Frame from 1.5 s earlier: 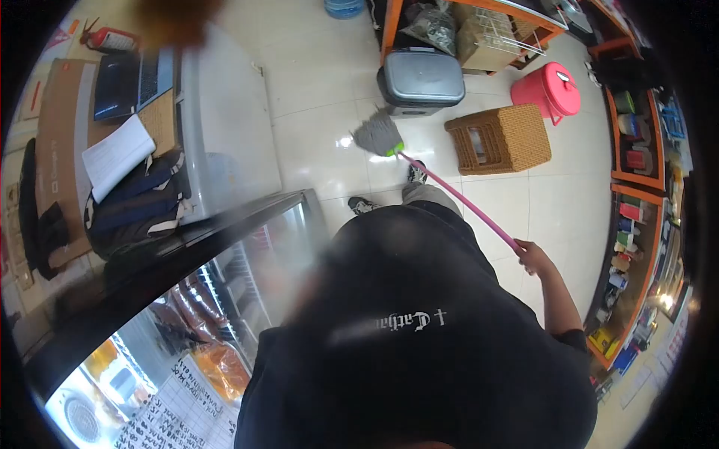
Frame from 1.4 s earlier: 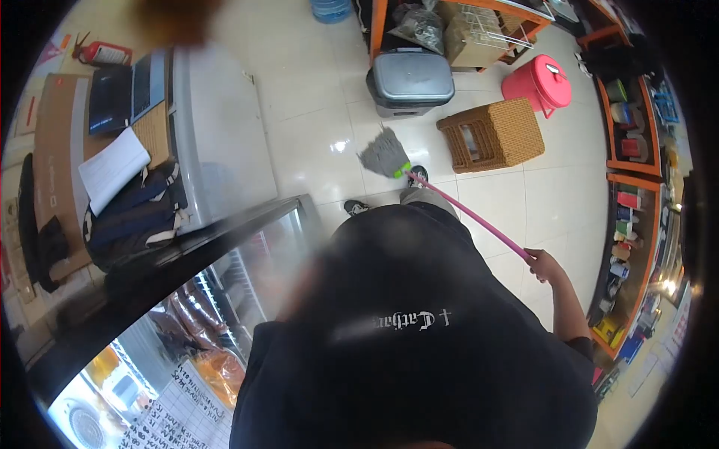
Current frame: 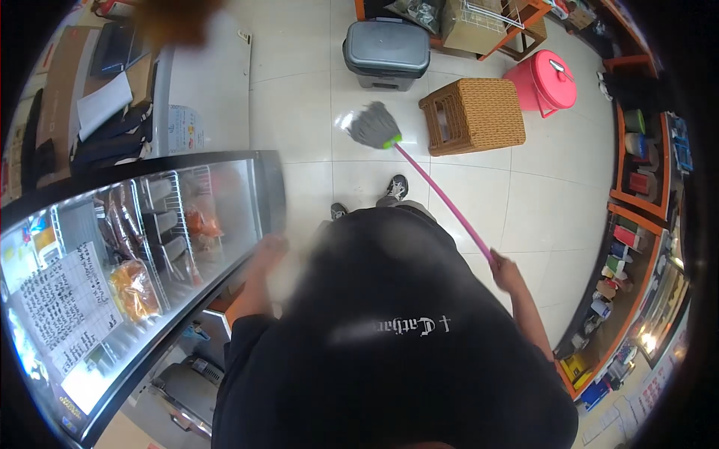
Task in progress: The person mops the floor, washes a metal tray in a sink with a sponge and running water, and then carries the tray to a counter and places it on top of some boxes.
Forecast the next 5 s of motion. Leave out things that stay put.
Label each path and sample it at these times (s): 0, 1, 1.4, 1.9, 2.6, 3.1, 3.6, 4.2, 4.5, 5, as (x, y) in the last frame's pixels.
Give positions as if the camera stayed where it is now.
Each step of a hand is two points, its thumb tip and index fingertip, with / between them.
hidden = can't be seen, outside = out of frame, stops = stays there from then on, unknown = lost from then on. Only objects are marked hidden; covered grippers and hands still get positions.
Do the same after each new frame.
mop with pink handle: (427, 178) (413, 229) (408, 204) (359, 197) (396, 243) (333, 266) (368, 285) (392, 217) (391, 253) (394, 280)
left hand: (279, 239)/(280, 237) (273, 277)/(274, 276) (277, 291)/(280, 292) (292, 326)/(288, 322) (297, 314)/(294, 308) (257, 289)/(258, 287) (270, 286)/(271, 277) (242, 298)/(242, 293) (251, 288)/(253, 284) (277, 297)/(279, 294)
right hand: (492, 261)/(492, 250) (487, 306)/(490, 292) (498, 244)/(496, 229) (431, 227)/(427, 219) (464, 286)/(462, 272) (395, 321)/(394, 305) (390, 386)/(397, 379) (398, 275)/(400, 269) (406, 329)/(408, 322) (414, 375)/(416, 368)

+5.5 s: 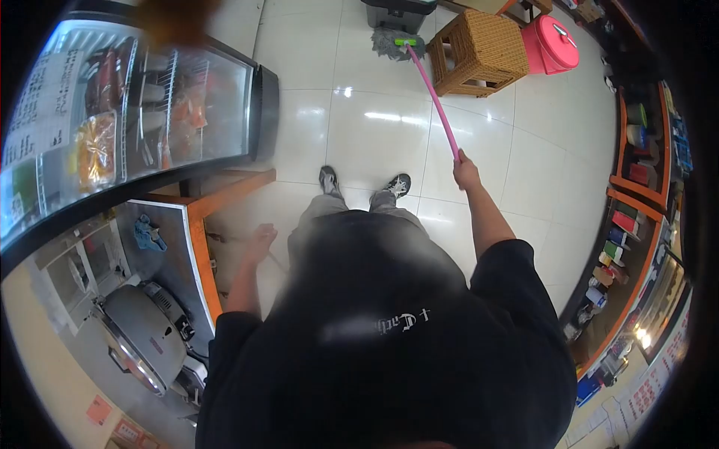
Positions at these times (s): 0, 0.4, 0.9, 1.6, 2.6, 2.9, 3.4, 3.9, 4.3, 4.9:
mop with pink handle: (433, 94) (431, 201) (333, 263) (347, 221) (355, 195) (386, 290) outside outside outside outside
left hand: (274, 232)/(271, 228) (275, 245)/(274, 241) (249, 271)/(251, 269) (249, 262)/(250, 260) (267, 230)/(264, 223) (288, 209)/(286, 196) (310, 227)/(306, 215) (415, 303)/(414, 293) (445, 298)/(445, 288) (525, 316)/(523, 308)
right hand: (456, 160)/(459, 152) (465, 290)/(471, 274) (370, 326)/(369, 307) (426, 291)/(420, 290) (430, 256)/(435, 247) (462, 338)/(461, 341) outside outside outside outside

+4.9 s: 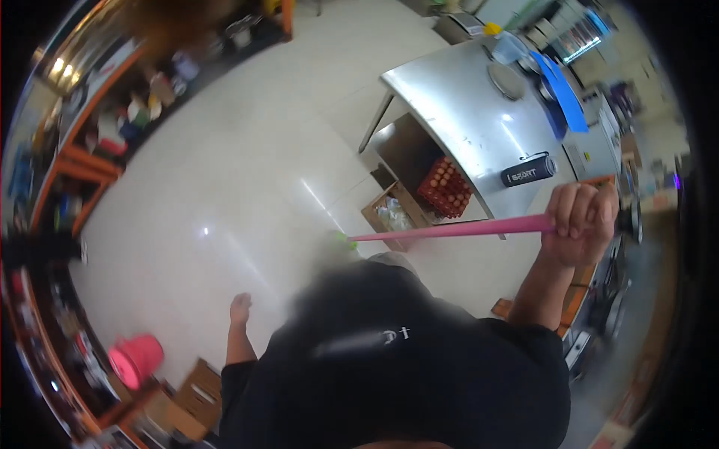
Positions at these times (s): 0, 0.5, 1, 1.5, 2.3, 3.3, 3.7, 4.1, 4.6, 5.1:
mop with pink handle: (444, 230) (406, 27) outside outside outside outside outside outside outside outside
left hand: (249, 295)/(248, 293) (235, 194)/(236, 198) (237, 142)/(236, 143) (272, 14)/(271, 18) outside outside outside outside outside outside
right hand: (608, 207)/(595, 218) outside outside outside outside outside outside outside outside outside

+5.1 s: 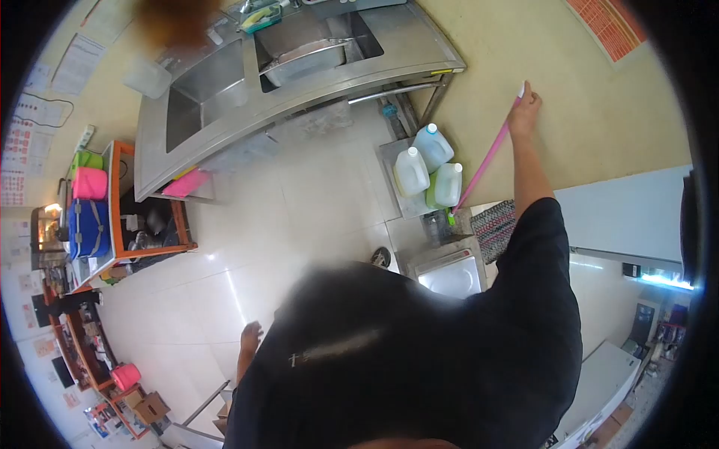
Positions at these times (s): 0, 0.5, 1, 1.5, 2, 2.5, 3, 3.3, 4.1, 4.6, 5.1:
mop with pink handle: (486, 159) (475, 165) (501, 132) (501, 132) hidden hidden hidden hidden hidden hidden hidden
yellow and green sponge: (258, 19) (258, 19) (258, 19) (258, 19) (258, 19) (258, 19) (258, 19) (258, 19) (251, 22) (243, 13) (270, 73)
deep metal tray: (306, 62) (306, 62) (306, 62) (306, 62) (306, 62) (306, 62) (306, 62) (306, 62) (306, 62) (306, 62) (296, 50)
left hand: (256, 325)/(259, 322) (241, 335)/(241, 334) (187, 238)/(190, 236) (198, 149)/(199, 148) (218, 115)/(218, 115) (216, 124)/(215, 126) (221, 113)/(218, 111) (218, 122)/(215, 123) (203, 119)/(194, 118) (206, 121)/(197, 120) (276, 74)/(261, 62)
right hand: (514, 102)/(528, 82) (469, 146)/(495, 127) (358, 167)/(364, 161) outside outside (268, 8)/outside (266, 5)/outside outside (242, 25)/(250, 10) (232, 18)/(240, 11) (257, 61)/(268, 74)

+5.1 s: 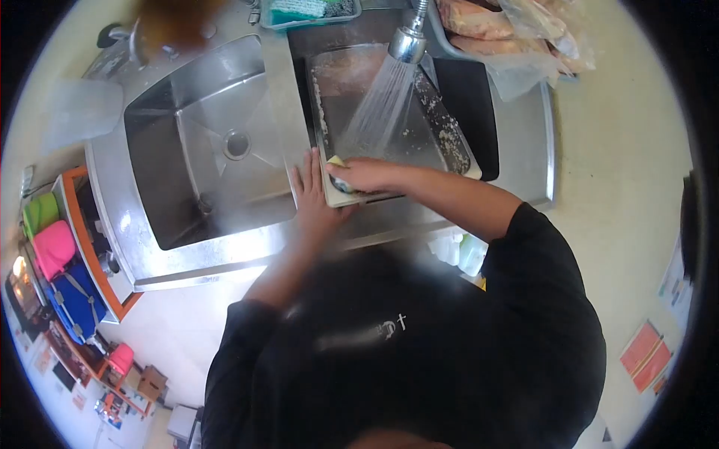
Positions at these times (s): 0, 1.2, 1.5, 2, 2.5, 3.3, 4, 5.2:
yellow and green sponge: (338, 173) (323, 91) (343, 173) (352, 190) (329, 162) (389, 187) hidden (444, 134)
left hand: (362, 203)/(328, 157) (349, 192)/(323, 157) (338, 184)/(322, 151) (352, 190)/(323, 153) (357, 195)/(325, 153) (353, 188)/(325, 153) (344, 190)/(323, 157) (354, 197)/(325, 156)
right hand: (327, 168)/(338, 180) (319, 92)/(319, 95) (347, 176)/(341, 168) (350, 193)/(345, 187) (323, 155)/(325, 159) (404, 183)/(391, 185) (390, 127)/(384, 119) (446, 132)/(442, 129)

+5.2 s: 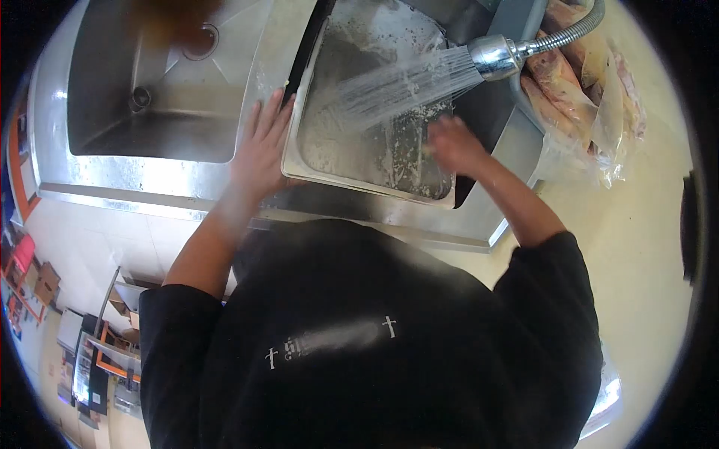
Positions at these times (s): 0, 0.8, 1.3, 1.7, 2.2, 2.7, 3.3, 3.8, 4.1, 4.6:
yellow and green sponge: (433, 140) (376, 23) outside (377, 18) (300, 173) (386, 183) (452, 151) (415, 146) (394, 175) (426, 182)
deep metal tray: (375, 103) (383, 86) (383, 86) (377, 94) (388, 103) (394, 111) (387, 105) (377, 104) (382, 97) (386, 105)
left hand: (309, 169)/(300, 107) (291, 171)/(297, 108) (309, 166)/(295, 106) (313, 175)/(299, 108) (311, 171)/(312, 117) (318, 176)/(313, 119) (312, 176)/(310, 113) (311, 172)/(307, 109) (307, 174)/(308, 110) (320, 166)/(311, 110)
right hand: (439, 142)/(436, 135) (409, 22)/(375, 8) outside outside (314, 187)/(302, 155) (401, 204)/(405, 176) (452, 165)/(454, 143) (422, 149)/(424, 143) (398, 179)/(399, 183) (434, 192)/(436, 188)

